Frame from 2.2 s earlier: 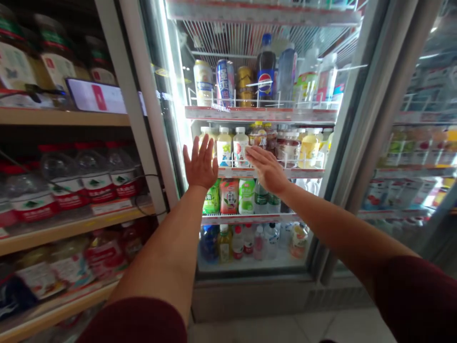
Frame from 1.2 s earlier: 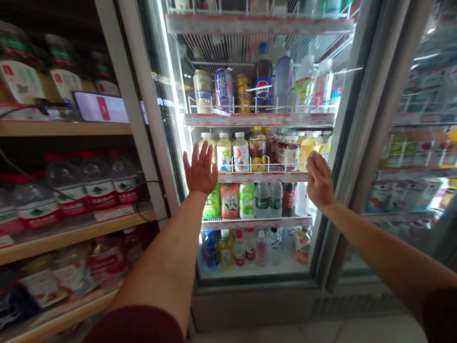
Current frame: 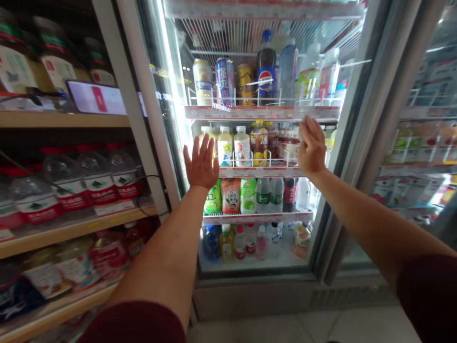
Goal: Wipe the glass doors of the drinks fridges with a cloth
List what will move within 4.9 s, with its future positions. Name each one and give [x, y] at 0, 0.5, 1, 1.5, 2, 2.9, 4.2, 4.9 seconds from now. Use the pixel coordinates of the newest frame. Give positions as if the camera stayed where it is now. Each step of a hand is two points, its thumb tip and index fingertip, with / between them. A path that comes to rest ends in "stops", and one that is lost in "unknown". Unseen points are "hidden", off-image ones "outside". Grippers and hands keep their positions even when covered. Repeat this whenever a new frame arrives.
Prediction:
small pale cloth: [306, 131] [247, 159] [274, 141] [310, 156] [268, 169] [222, 157] [199, 145] [251, 189]
left hand: [216, 159]/[213, 138] [216, 158]/[213, 138] [216, 159]/[213, 137] [216, 158]/[211, 138] [216, 158]/[212, 137] [216, 159]/[217, 144] [206, 160]/[204, 139] [250, 194]/[268, 197]
right hand: [302, 139]/[297, 119] [251, 171]/[234, 163] [275, 154]/[263, 139] [309, 167]/[305, 152] [269, 173]/[259, 161] [291, 164]/[285, 149] stops

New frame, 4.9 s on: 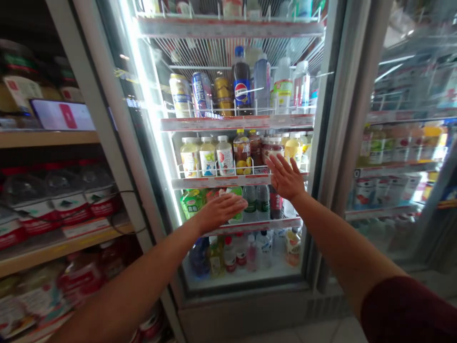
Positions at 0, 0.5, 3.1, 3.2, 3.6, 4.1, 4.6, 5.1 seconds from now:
small pale cloth: [231, 200] [213, 205] hidden [209, 197] [216, 179] [247, 198] [257, 188] [230, 184]
left hand: [231, 205]/[248, 207] [208, 208]/[226, 202] unknown

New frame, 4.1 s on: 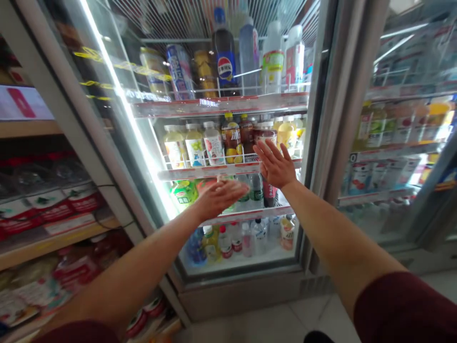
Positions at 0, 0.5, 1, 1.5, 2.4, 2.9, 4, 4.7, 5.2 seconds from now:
small pale cloth: [235, 189] [245, 178] [217, 175] [164, 168] [172, 180] [196, 189] [189, 149] [221, 166] [219, 145]
left hand: [225, 184]/[241, 181] [239, 179]/[255, 176] [213, 185]/[227, 178] [173, 192]/[179, 175] [179, 196]/[190, 182] [190, 197]/[206, 188] [195, 171]/[210, 157] [212, 173]/[225, 168] [212, 161]/[222, 151]

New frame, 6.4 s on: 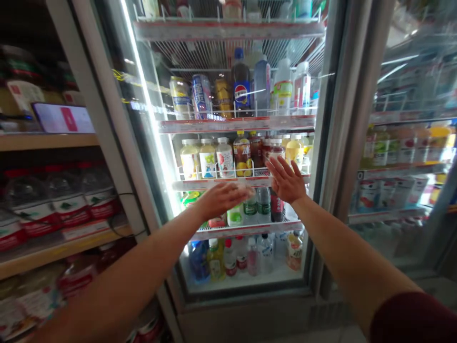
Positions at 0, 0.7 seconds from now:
small pale cloth: [241, 193] [222, 201]
left hand: [233, 191]/[248, 192] [207, 203]/[227, 199]

